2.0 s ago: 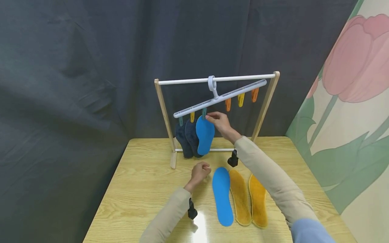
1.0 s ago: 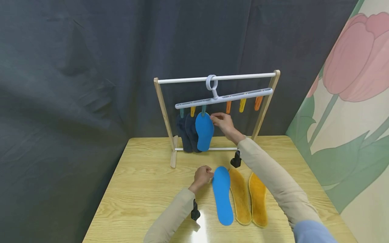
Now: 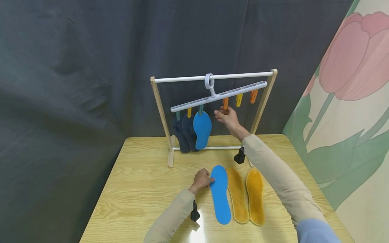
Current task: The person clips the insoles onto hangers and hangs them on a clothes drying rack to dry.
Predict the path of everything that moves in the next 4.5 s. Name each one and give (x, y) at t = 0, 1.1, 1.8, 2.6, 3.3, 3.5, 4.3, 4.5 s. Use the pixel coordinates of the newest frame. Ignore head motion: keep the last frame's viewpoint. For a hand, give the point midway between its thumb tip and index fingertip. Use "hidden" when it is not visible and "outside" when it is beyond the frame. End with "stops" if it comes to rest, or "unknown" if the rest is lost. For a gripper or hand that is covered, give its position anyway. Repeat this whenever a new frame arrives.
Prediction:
bright blue insole: (220, 194) (221, 195) (220, 195) (220, 194) (219, 193) (220, 193) (216, 190) (215, 188)
left hand: (214, 177) (218, 180) (218, 181) (217, 181) (218, 180) (218, 179) (213, 172) (212, 169)
right hand: (222, 110) (228, 104) stops

